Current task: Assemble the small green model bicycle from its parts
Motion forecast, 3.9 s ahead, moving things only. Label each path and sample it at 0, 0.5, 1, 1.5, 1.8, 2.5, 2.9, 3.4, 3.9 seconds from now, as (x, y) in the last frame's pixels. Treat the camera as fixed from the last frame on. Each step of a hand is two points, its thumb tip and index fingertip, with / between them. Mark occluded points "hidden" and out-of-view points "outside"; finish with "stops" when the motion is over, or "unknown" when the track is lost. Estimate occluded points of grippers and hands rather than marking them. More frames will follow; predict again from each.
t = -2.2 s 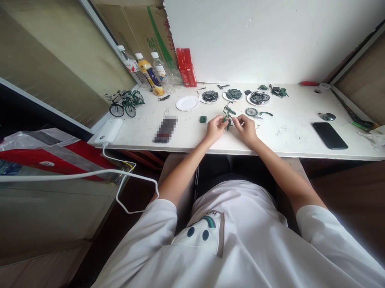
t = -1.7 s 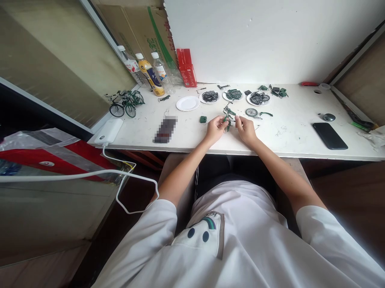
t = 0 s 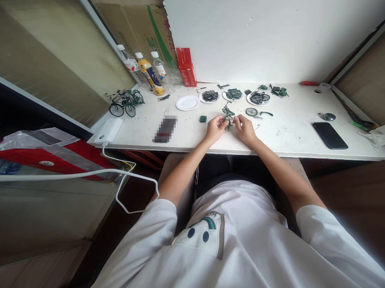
small thin screwdriver: (233, 121) (242, 111) (249, 118) stops
right hand: (235, 117)/(234, 124) (246, 108)/(243, 115) (249, 118)/(250, 117) (262, 113)/(262, 108) (261, 115)/(258, 113) (256, 113)/(255, 112) (254, 117)/(253, 115) stops

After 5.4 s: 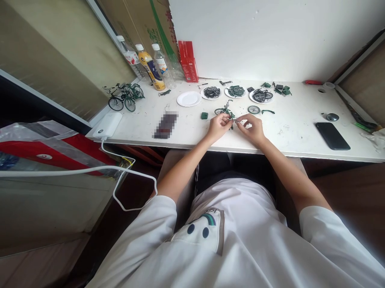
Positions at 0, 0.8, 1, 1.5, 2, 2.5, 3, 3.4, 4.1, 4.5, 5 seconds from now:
curved green fender piece: (268, 110) (268, 110) (268, 110) (268, 110) (268, 110) (268, 110) (268, 110) (268, 111) (267, 112) (256, 111) (240, 117)
right hand: (236, 123)/(236, 122) (236, 123)/(235, 122) (235, 122)/(236, 122) (240, 122)/(237, 122) (234, 127)/(234, 127) (239, 120)/(238, 121) (239, 119)/(239, 123) (257, 113)/(257, 110) (267, 111)/(264, 110) (258, 109)/(252, 109) (243, 117)/(240, 115)

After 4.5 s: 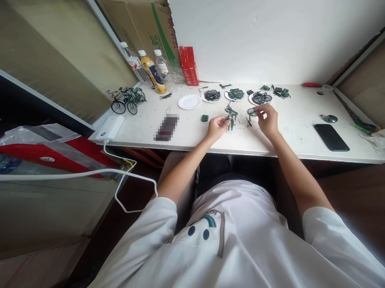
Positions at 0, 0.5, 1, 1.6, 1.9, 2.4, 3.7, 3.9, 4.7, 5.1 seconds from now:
curved green fender piece: (255, 114) (240, 120) (239, 123) (237, 127) (237, 126) (236, 126) (235, 126) stops
right hand: (257, 112)/(251, 111) (243, 119)/(240, 118) (237, 124)/(238, 125) (230, 128)/(232, 129) (231, 126)/(234, 130) (231, 127)/(233, 129) (231, 127)/(232, 129) (230, 127)/(232, 129) (238, 125)/(231, 124) (236, 127)/(230, 126)

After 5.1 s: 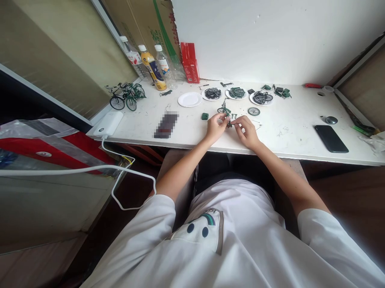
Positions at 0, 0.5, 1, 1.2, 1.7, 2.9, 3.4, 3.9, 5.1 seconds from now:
right hand: (236, 126)/(230, 124) (235, 123)/(233, 120) (237, 123)/(232, 123) (236, 123)/(231, 124) (235, 123)/(231, 123) (233, 123)/(238, 128) (233, 123)/(238, 128) (231, 125)/(234, 125) (236, 121)/(232, 120)

